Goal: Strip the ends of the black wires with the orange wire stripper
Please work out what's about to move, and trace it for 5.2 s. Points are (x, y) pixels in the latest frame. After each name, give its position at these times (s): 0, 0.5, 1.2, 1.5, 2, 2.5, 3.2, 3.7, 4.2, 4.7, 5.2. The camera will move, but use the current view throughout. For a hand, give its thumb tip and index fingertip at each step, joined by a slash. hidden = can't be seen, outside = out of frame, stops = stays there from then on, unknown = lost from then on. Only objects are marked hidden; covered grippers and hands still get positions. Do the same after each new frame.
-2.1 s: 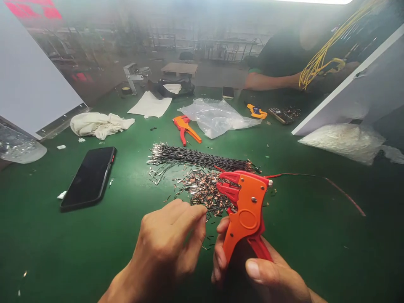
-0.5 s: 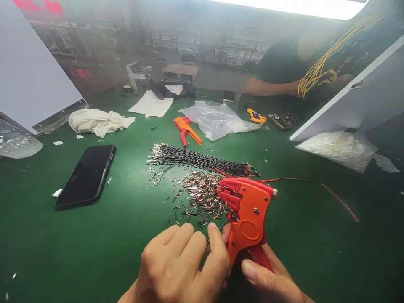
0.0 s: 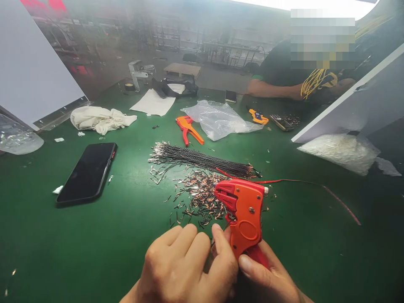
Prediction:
orange and red wire stripper: (246, 223) (248, 223) (242, 222) (241, 228) (252, 210) (274, 197) (263, 205) (261, 211) (257, 204) (248, 220) (247, 229)
left hand: (218, 243)/(222, 238) (216, 235)/(218, 230) (214, 240)/(222, 237) (216, 238)/(222, 236) (201, 223)/(202, 215) (198, 216)/(202, 212) (200, 218)/(201, 218) (201, 216)/(201, 217) (200, 217)/(201, 218) (208, 224)/(208, 222) (219, 236)/(213, 239)
right hand: (241, 255)/(225, 252) (247, 264)/(225, 246) (238, 252)/(228, 256) (238, 265)/(230, 266) (261, 243)/(227, 216) (290, 266)/(251, 216) (268, 264)/(236, 233) (262, 262)/(245, 252) (257, 232)/(252, 249) (256, 279)/(225, 256) (244, 277)/(220, 255)

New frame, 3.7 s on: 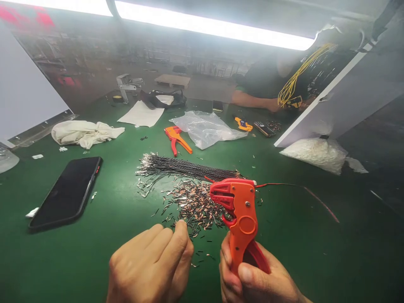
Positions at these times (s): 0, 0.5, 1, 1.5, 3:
orange and red wire stripper: (244, 219) (241, 212) (233, 230) (232, 239) (246, 209)
left hand: (185, 230)/(187, 230) (185, 231)/(186, 231) (192, 237)/(193, 236) (202, 250)/(198, 253) (199, 259)/(213, 272)
right hand: (245, 272)/(231, 264) (241, 240)/(238, 260) (240, 291)/(212, 269) (228, 291)/(208, 269) (244, 267)/(226, 226)

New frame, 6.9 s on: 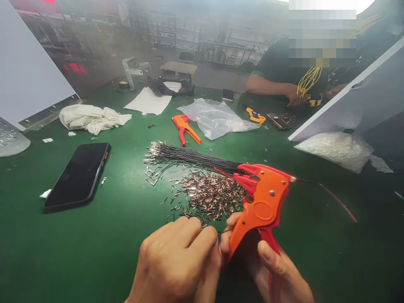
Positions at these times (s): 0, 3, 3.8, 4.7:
orange and red wire stripper: (261, 206) (251, 221) (256, 217) (239, 235)
right hand: (259, 244)/(233, 230) (261, 271)/(212, 238) (269, 275)/(226, 250) outside/(211, 267)

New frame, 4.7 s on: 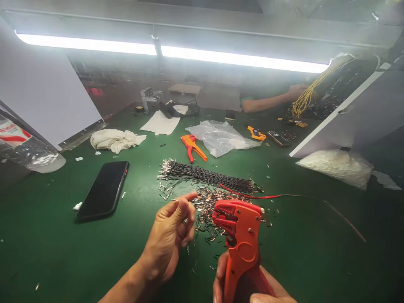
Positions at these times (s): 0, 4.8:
orange and red wire stripper: (244, 245) (247, 237)
right hand: outside/(221, 272) (250, 265)/(234, 278)

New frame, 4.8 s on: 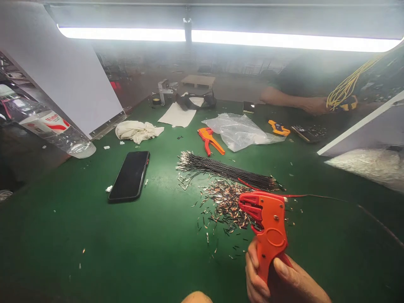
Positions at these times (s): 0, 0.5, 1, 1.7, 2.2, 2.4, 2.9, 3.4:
orange and red wire stripper: (271, 232) (274, 231) (280, 232) (271, 237) (270, 238) (266, 237) (267, 243) (266, 247)
right hand: (275, 259)/(257, 269) (275, 256)/(259, 267) (284, 259)/(264, 266) (280, 270)/(260, 278) (280, 272)/(258, 284) (279, 271)/(255, 285) (280, 278)/(257, 293) (280, 282)/(256, 297)

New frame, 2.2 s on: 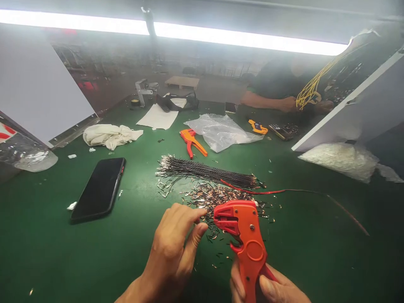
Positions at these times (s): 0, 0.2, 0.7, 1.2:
orange and red wire stripper: (250, 243) (247, 242) (248, 248) (248, 252)
thin black wire: (206, 218) (206, 220) (204, 225) (204, 226)
left hand: (200, 225)/(208, 216) (198, 224)/(205, 225) (193, 226)/(203, 227) (194, 227)/(203, 227)
right hand: (260, 281)/(240, 297) (259, 280)/(238, 298) (260, 288)/outside (260, 291)/outside

